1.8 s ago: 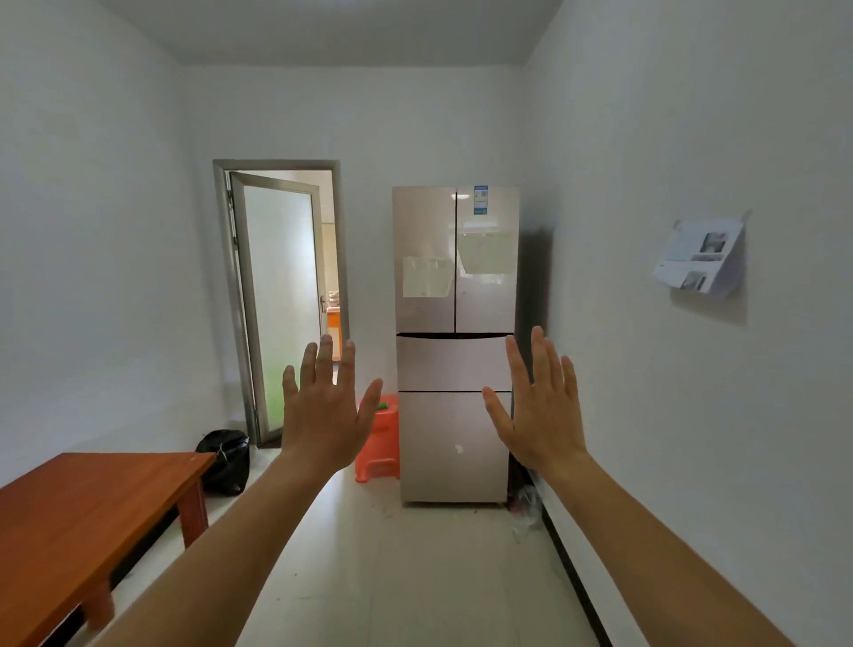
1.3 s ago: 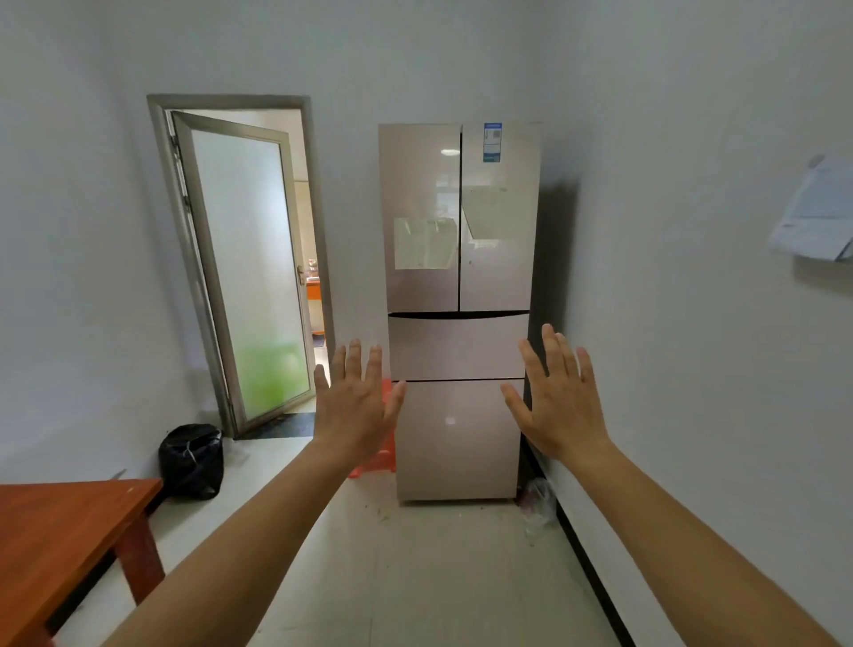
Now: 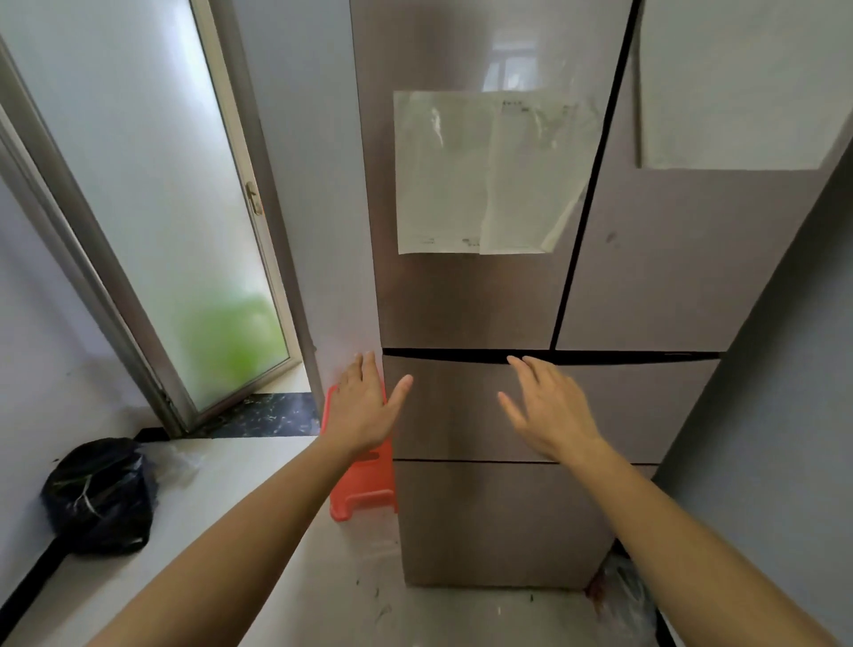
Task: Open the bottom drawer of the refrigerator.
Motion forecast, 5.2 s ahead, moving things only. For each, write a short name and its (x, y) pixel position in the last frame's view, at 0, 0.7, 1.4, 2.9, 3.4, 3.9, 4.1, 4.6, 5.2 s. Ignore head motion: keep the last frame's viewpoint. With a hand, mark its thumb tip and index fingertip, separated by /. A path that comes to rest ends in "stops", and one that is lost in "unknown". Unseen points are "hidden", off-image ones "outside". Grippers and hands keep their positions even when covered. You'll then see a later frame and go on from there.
beige refrigerator compartment door: (533, 411) (540, 419) (575, 481) (785, 553) (786, 522) stops
clear plastic refrigerator drawer: hidden hidden (523, 385) (523, 385) (523, 385) (523, 385) (523, 385) (529, 390) (544, 418)
left hand: (406, 375)/(368, 349) (402, 352)/(388, 353) (481, 434)/(491, 450) (837, 540)/(833, 491) (556, 442)/(524, 423) (497, 369)/(498, 372) (483, 361)/(494, 368) (496, 367)/(502, 382) (515, 428)/(513, 444)
right hand: (502, 391)/(515, 354) (460, 391)/(488, 364) (570, 479)/(579, 478) outside (639, 473)/(651, 438) (559, 385)/(558, 382) (557, 368)/(552, 367) (559, 375)/(557, 375) (582, 434)/(579, 443)

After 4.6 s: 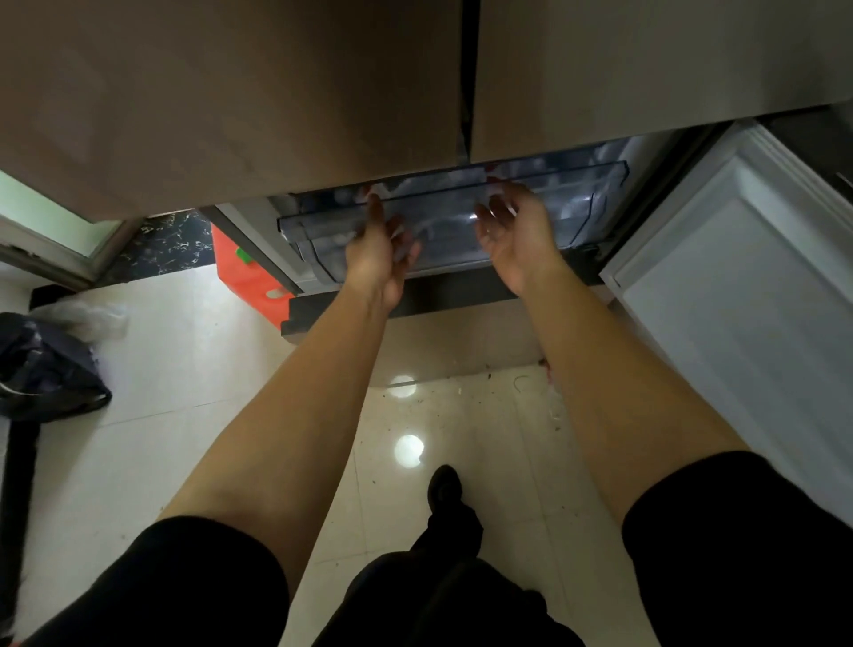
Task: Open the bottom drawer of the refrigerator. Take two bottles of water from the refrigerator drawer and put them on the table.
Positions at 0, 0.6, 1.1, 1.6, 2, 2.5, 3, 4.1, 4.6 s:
clear plastic refrigerator drawer: (446, 220) (468, 269) (471, 279) (463, 278) stops
water bottle with red label: hidden (416, 267) (416, 267) (416, 267) (413, 268) (420, 269) (413, 277) (356, 282) (327, 290)
water bottle with red label: hidden (447, 297) (447, 297) (447, 297) (426, 312) (481, 286) (454, 306) (521, 263) (510, 259)
left hand: (381, 193)/(402, 213) (414, 309)/(416, 327) (418, 333)/(424, 348) (383, 305)/(373, 334) (392, 314)/(376, 280) (406, 310)/(382, 284) (392, 342)/(376, 288) (383, 307)/(343, 268) (364, 290)/(297, 253)
right hand: (494, 190)/(491, 189) (523, 299)/(519, 305) (527, 319)/(523, 332) (525, 319)/(581, 297) (426, 284)/(467, 259) (499, 239)/(503, 233) (454, 316)/(437, 293) (495, 276)/(523, 239) (502, 243)/(516, 216)

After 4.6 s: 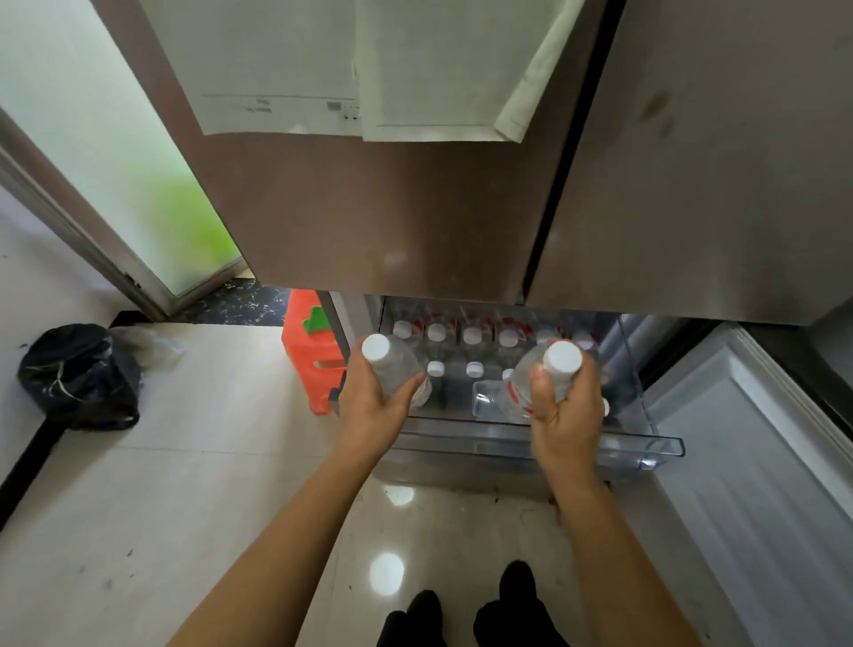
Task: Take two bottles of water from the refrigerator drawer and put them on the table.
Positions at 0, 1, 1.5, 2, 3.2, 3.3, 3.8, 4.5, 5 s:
water bottle with red label: (544, 379) outside hidden hidden hidden hidden hidden hidden hidden
right hand: (541, 365)/(553, 349) outside unknown

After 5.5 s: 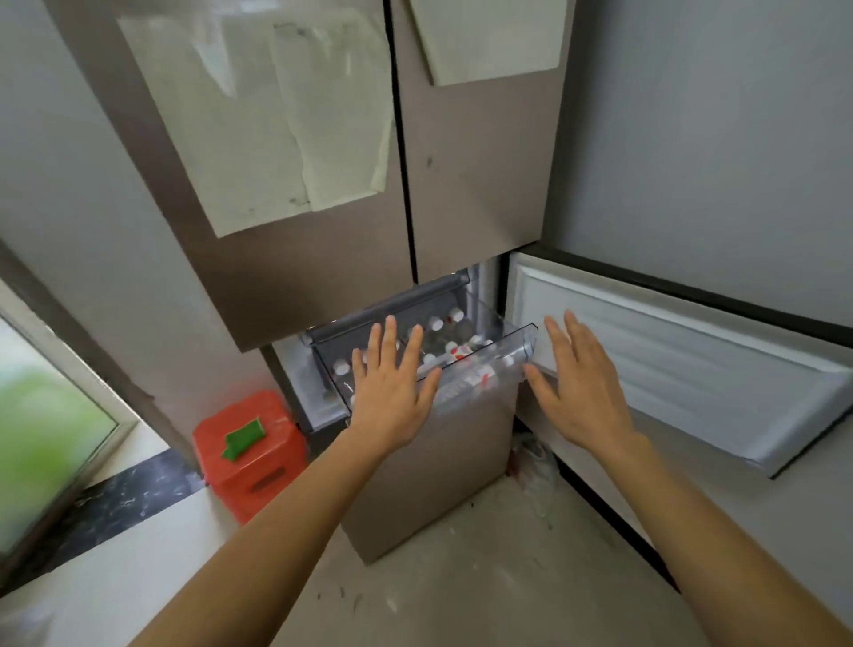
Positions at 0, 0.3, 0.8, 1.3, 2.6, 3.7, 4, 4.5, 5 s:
water bottle with red label: (456, 356) (456, 356) (456, 356) (450, 362) (415, 359) (394, 342) (362, 422) hidden hidden
water bottle with red label: hidden hidden hidden (465, 377) (455, 354) (444, 316) (414, 337) outside hidden
left hand: (435, 367)/(414, 327) (454, 341)/(430, 316) (447, 351)/(428, 333) (450, 373)/(437, 358) (425, 373)/(399, 356) (421, 343)/(385, 321) (398, 413)/(333, 411) unknown
right hand: (530, 365)/(553, 319) (531, 323)/(537, 293) (498, 333)/(494, 336) (485, 346)/(489, 355) (471, 350)/(468, 333) (437, 333)/(433, 296) (407, 366)/(398, 314) outside unknown

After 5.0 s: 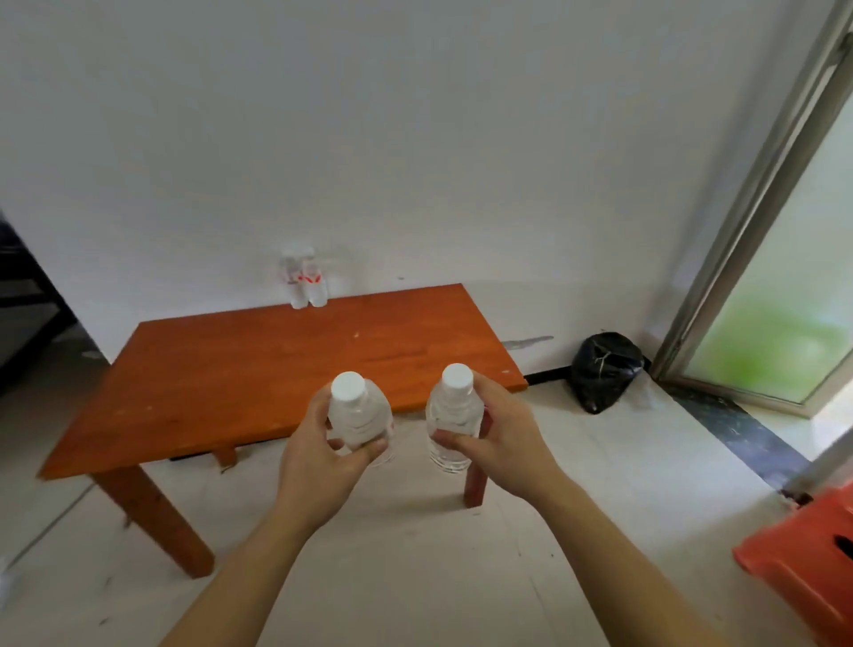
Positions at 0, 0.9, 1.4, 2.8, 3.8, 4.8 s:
water bottle with red label: (360, 416) (283, 281) (274, 268) (273, 238) hidden hidden
water bottle with red label: (454, 418) (336, 270) (338, 256) (308, 225) hidden hidden
left hand: (388, 441)/(349, 382) (294, 283)/(271, 255) (281, 263)/(264, 245) (293, 198)/(285, 183) (815, 330)/(836, 270) outside
right hand: (434, 433)/(450, 374) (328, 274)/(330, 248) (331, 258)/(341, 242) (338, 197)/(351, 179) outside unknown

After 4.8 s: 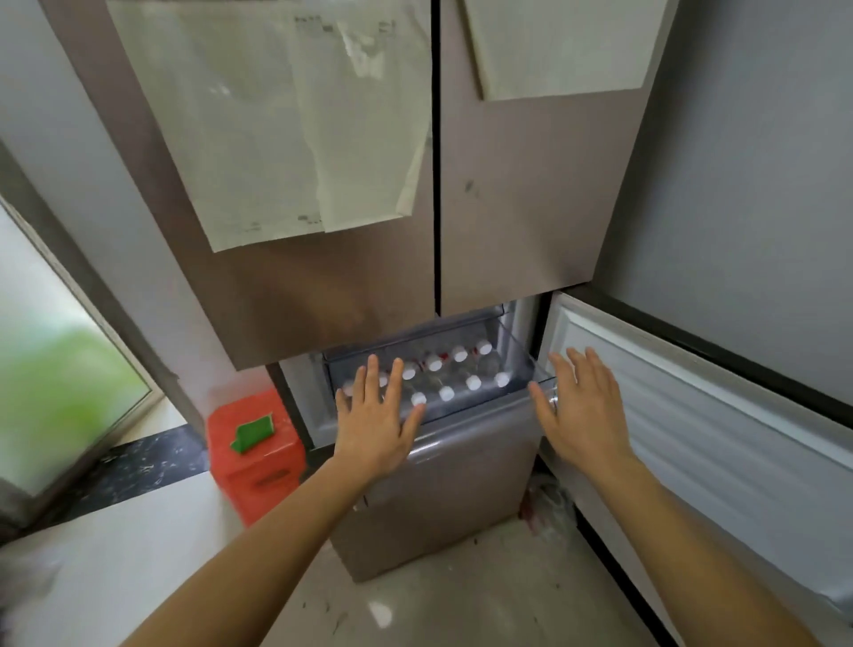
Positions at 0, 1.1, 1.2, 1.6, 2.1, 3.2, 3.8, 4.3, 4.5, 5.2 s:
water bottle with red label: (381, 380) (377, 374) (378, 378) (382, 387) (381, 373) (363, 388) outside hidden hidden hidden
water bottle with red label: (433, 363) (434, 357) (435, 361) (442, 367) (459, 366) (442, 372) (276, 500) hidden hidden hidden
left hand: (421, 401)/(396, 357) (389, 370)/(368, 376) (390, 378)/(367, 382) (402, 416)/(364, 408) (375, 356)/(360, 362) (387, 386)/(347, 358) outside unknown
right hand: (535, 385)/(556, 355) (430, 353)/(436, 356) (432, 360)/(435, 361) (440, 389)/(447, 394) (455, 354)/(472, 352) (425, 369)/(443, 344) (259, 515)/(247, 464) unknown

